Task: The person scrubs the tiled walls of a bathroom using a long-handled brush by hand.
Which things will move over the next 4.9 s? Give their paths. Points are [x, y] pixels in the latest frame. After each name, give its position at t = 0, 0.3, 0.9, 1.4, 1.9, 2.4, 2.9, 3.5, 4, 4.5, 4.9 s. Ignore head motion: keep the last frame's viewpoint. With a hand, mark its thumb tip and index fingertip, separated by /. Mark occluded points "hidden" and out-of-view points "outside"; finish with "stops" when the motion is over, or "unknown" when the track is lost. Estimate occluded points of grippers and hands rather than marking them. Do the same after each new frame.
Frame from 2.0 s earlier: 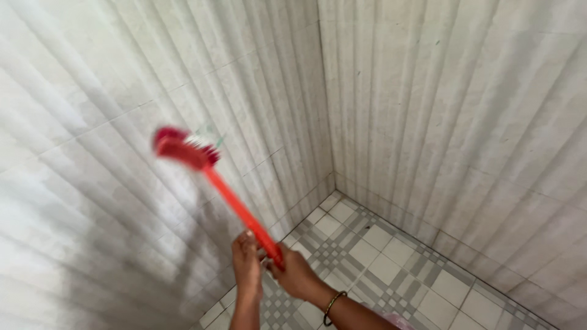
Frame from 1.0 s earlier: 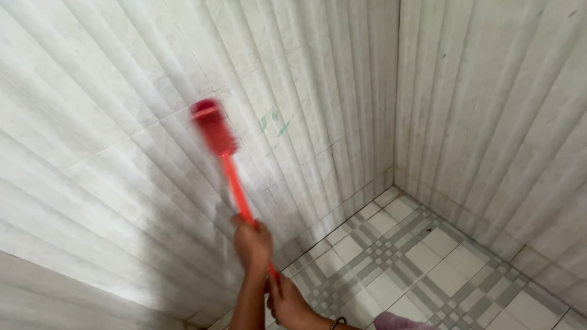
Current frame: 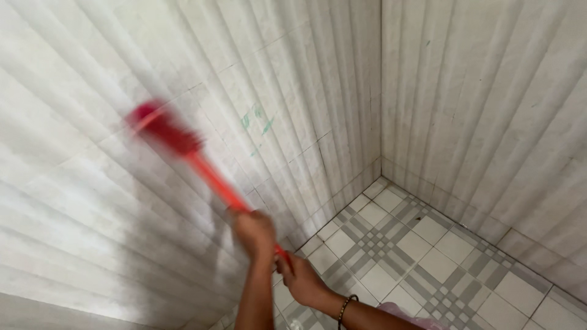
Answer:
red long-handled scrub brush: [211, 176] [287, 159] [324, 152] [331, 142] [334, 142] [325, 144] [342, 192] [314, 204] [313, 218] [323, 198] [340, 177]
left hand: [253, 214]/[245, 212] [292, 189]/[279, 174] [325, 184]/[312, 169] [336, 185]/[321, 167] [342, 198]/[324, 180] [343, 197]/[327, 191] [356, 231]/[344, 229] [320, 253]/[324, 246] [295, 249]/[296, 245] [287, 251]/[280, 248] [290, 256]/[282, 254]
right hand: [277, 256]/[274, 265] [292, 238]/[281, 247] [318, 231]/[310, 233] [338, 213]/[325, 231] [336, 224]/[329, 229] [335, 230]/[335, 240] [347, 255]/[344, 252] [318, 260]/[317, 257] [318, 251]/[315, 265] [325, 217]/[320, 239] [339, 194]/[335, 214]

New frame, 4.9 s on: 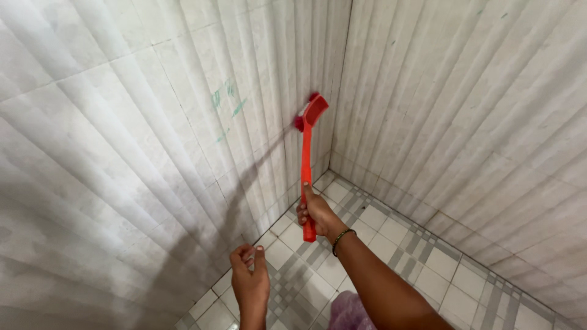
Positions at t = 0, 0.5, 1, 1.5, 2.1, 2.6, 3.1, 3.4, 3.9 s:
red long-handled scrub brush: [306, 165] [313, 164] [314, 173] [309, 161] [299, 170] [323, 111] [317, 189] [327, 140] [305, 170]
left hand: [259, 249]/[247, 248] [275, 245]/[263, 245] [270, 245]/[258, 245] [269, 248]/[257, 246] [295, 241]/[288, 226] [293, 243]/[276, 232] [290, 250]/[268, 236] [291, 249]/[270, 238] [282, 242]/[268, 236]
right hand: [305, 182]/[302, 203] [313, 178]/[310, 199] [314, 192]/[311, 212] [310, 184]/[307, 202] [298, 199]/[296, 218] [323, 129]/[319, 154] [316, 193]/[316, 206] [321, 162]/[318, 182] [307, 183]/[307, 203]

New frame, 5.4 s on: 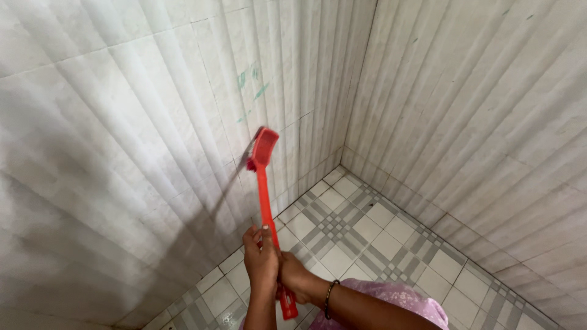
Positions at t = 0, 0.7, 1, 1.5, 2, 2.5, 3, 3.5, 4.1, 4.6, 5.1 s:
red long-handled scrub brush: [267, 215] [304, 175] [267, 219] [262, 215] [261, 210] [257, 208] [259, 199] [276, 174] [248, 201] [218, 188] [82, 96]
left hand: [265, 229]/[256, 229] [282, 237]/[273, 234] [258, 236]/[253, 236] [255, 235]/[253, 234] [257, 234]/[253, 233] [264, 233]/[262, 234] [262, 231]/[262, 230] [261, 220]/[262, 222] [265, 209]/[267, 219] [235, 196]/[236, 212] [127, 116]/[150, 148]
right hand: [273, 255]/[266, 266] [301, 192]/[296, 214] [273, 250]/[263, 272] [269, 252]/[268, 276] [271, 252]/[267, 270] [263, 260]/[259, 261] [264, 251]/[262, 256] [282, 218]/[284, 239] [275, 247]/[269, 271] [252, 247]/[246, 257] [172, 194]/[178, 219]

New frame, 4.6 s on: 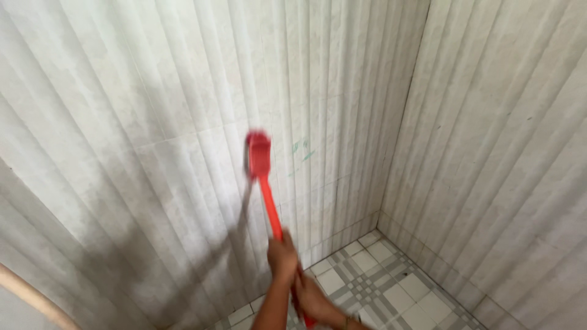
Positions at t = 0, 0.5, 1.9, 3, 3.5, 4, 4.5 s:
red long-handled scrub brush: [274, 218] [217, 149] [231, 151] [109, 86] [134, 192] [194, 254] [221, 196]
left hand: [286, 225]/[284, 240] [235, 161]/[241, 182] [245, 166]/[234, 175] [149, 117]/[156, 138] [166, 202]/[170, 217] [215, 258]/[214, 270] [241, 217]/[235, 225]
right hand: [294, 267]/[287, 277] [251, 211]/[250, 230] [251, 221]/[249, 222] [175, 183]/[186, 201] [196, 256]/[203, 263] [237, 301]/[242, 306] [256, 268]/[253, 272]

